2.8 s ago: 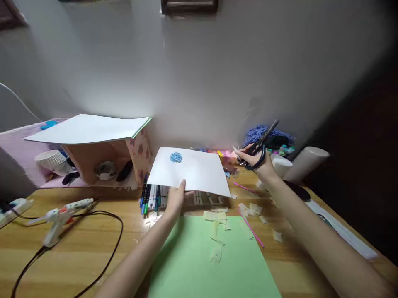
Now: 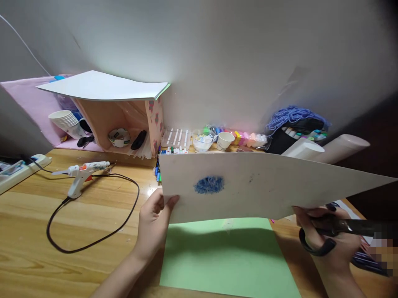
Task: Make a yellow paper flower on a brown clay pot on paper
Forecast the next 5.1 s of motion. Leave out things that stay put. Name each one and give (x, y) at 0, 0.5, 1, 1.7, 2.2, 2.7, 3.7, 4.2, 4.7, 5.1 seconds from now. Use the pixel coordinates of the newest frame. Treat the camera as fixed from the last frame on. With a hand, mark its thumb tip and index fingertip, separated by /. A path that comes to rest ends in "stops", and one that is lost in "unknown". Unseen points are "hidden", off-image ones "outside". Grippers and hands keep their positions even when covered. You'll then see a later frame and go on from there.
white paper sheet with blue flower: (252, 184) (246, 201) (216, 171) (214, 140) (220, 139) stops
black scissors: (332, 220) (359, 234) (329, 208) (279, 209) (296, 207) (297, 205) (269, 231) (263, 231) (262, 226) (284, 210)
left hand: (177, 197)/(177, 193) (179, 194)/(176, 192) (176, 173)/(174, 171) (189, 133)/(187, 135) (244, 197)/(243, 187) (232, 191)/(228, 188) (240, 189)/(235, 194) (241, 190)/(237, 194) (240, 187)/(235, 193) (243, 190)/(238, 193)

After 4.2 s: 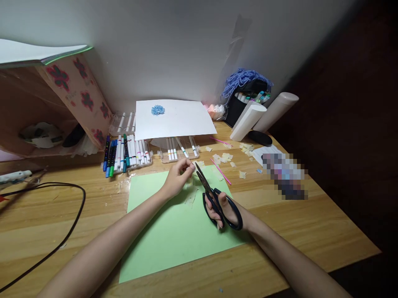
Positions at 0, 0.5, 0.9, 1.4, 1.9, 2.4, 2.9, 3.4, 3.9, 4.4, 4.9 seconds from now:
black scissors: (214, 199) (212, 195) (232, 174) (248, 165) (252, 164) (243, 166) (251, 163) (227, 183) (227, 181) (228, 179) (233, 174)
pale yellow paper strip: hidden hidden hidden hidden (219, 165) (221, 162) (224, 159) (221, 151) (218, 151) (217, 151) (214, 150)
left hand: (194, 166)/(192, 171) (193, 164)/(190, 170) (196, 165)/(194, 170) (215, 155)/(213, 152) (218, 167)/(215, 168) (226, 164)/(221, 158) (231, 161)/(223, 163) (224, 148)/(217, 154) (226, 151)/(219, 156) (226, 153)/(219, 157) (216, 149)/(215, 148)
right hand: (223, 193)/(208, 208) (213, 195)/(207, 203) (249, 156)/(229, 178) (264, 152)/(244, 163) (265, 150)/(248, 162) (223, 169)/(230, 170) (238, 160)/(237, 168) (241, 178)/(214, 192) (238, 180)/(216, 191) (231, 174)/(218, 186) (247, 158)/(228, 175)

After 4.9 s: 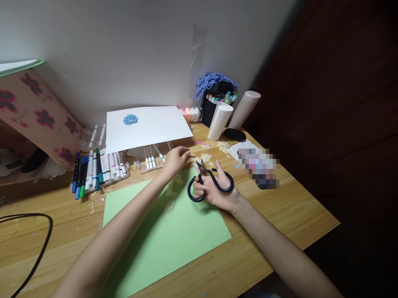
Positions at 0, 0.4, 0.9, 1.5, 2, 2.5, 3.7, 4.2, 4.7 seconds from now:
black scissors: (206, 176) (208, 174) (206, 175) (204, 176) (215, 172) (196, 187) (198, 187) (214, 171) (214, 172)
pale yellow paper strip: hidden hidden (176, 174) (177, 173) (193, 181) (182, 155) (183, 157) (192, 165) (198, 174)
left hand: (191, 153)/(191, 152) (175, 171)/(173, 168) (174, 175)/(176, 167) (179, 174)/(174, 174) (195, 181)/(189, 184) (180, 154)/(177, 161) (187, 158)/(181, 166) (192, 165)/(182, 172) (199, 171)/(191, 179)
right hand: (218, 159)/(201, 179) (217, 159)/(203, 176) (216, 160)/(199, 180) (208, 162)/(195, 183) (194, 177)/(203, 175) (210, 180)/(189, 197) (205, 183)/(193, 196) (211, 164)/(203, 173) (199, 174)/(202, 177)

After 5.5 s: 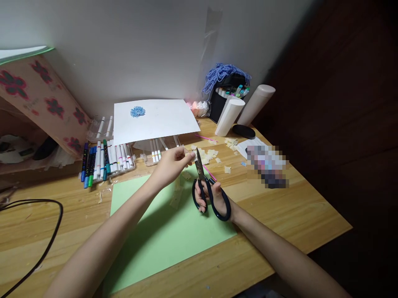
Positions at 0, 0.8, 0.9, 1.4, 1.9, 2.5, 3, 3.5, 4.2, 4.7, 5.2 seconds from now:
black scissors: (205, 183) (213, 173) (213, 173) (220, 169) (223, 168) (223, 168) (224, 168) (227, 166) (228, 165) (221, 166) (203, 188)
pale yellow paper strip: (195, 152) (192, 152) (192, 152) (205, 169) (204, 172) (207, 170) (206, 167) hidden hidden hidden hidden
pale yellow paper strip: hidden hidden hidden hidden hidden hidden hidden hidden hidden (179, 164) (181, 151)
left hand: (197, 153)/(188, 164) (198, 151)/(189, 162) (198, 152)/(189, 163) (211, 167)/(200, 178) (210, 166)/(207, 172) (211, 168)/(208, 172) (206, 163)/(198, 167) (144, 157)/(146, 157) (176, 166)/(175, 168) (177, 165)/(175, 166) (178, 153)/(178, 153)
right hand: (218, 183)/(198, 195) (228, 155)/(208, 178) (227, 154)/(208, 176) (203, 171)/(204, 173) (206, 170)/(209, 174) (206, 170)/(210, 173) (208, 171)/(212, 173) (211, 165)/(216, 170) (217, 162)/(225, 168) (212, 163)/(211, 171) (207, 175)/(194, 201)

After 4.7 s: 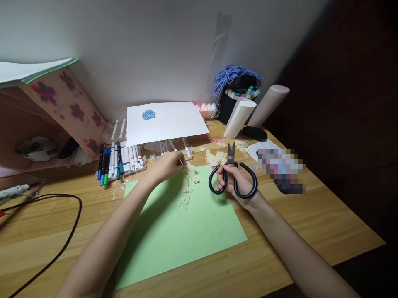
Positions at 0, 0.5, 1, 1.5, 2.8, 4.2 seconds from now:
black scissors: (231, 168) (212, 189) (211, 189) (214, 187) (221, 176) (212, 185)
pale yellow paper strip: (188, 166) (191, 152) (200, 157) stops
left hand: (186, 166)/(184, 167) (188, 154)/(188, 154) (199, 161)/(200, 156) (200, 161)/(199, 155) stops
right hand: (222, 165)/(221, 173) (217, 177)/(204, 202) (220, 181)/(203, 201) (217, 182)/(207, 198) (236, 163)/(214, 184) (219, 186)/(207, 197)

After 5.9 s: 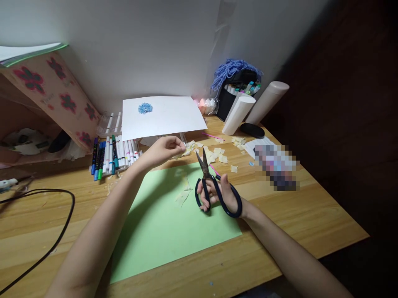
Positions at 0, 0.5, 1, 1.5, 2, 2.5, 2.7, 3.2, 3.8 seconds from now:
black scissors: (210, 180) (211, 178) (223, 168) (234, 163) (233, 162) (210, 179) (210, 178) (214, 175) (220, 169)
bunch of pale yellow paper scraps: (191, 148) (194, 145) (198, 153) (212, 157) (197, 154) (192, 151) (193, 151) (193, 149) (202, 153)
left hand: (187, 150)/(185, 151) (193, 150)/(194, 146) (207, 156)/(198, 160) (214, 161)/(208, 165) (212, 157)/(207, 161) (206, 149)/(201, 153) (206, 149)/(202, 153) (207, 150)/(200, 155) (207, 150)/(203, 159)
right hand: (227, 172)/(200, 193) (226, 173)/(203, 190) (207, 171)/(209, 172) (217, 164)/(220, 165) (224, 159)/(218, 167) (224, 181)/(203, 191) (220, 184)/(203, 190) (229, 163)/(208, 183) (226, 155)/(210, 173)

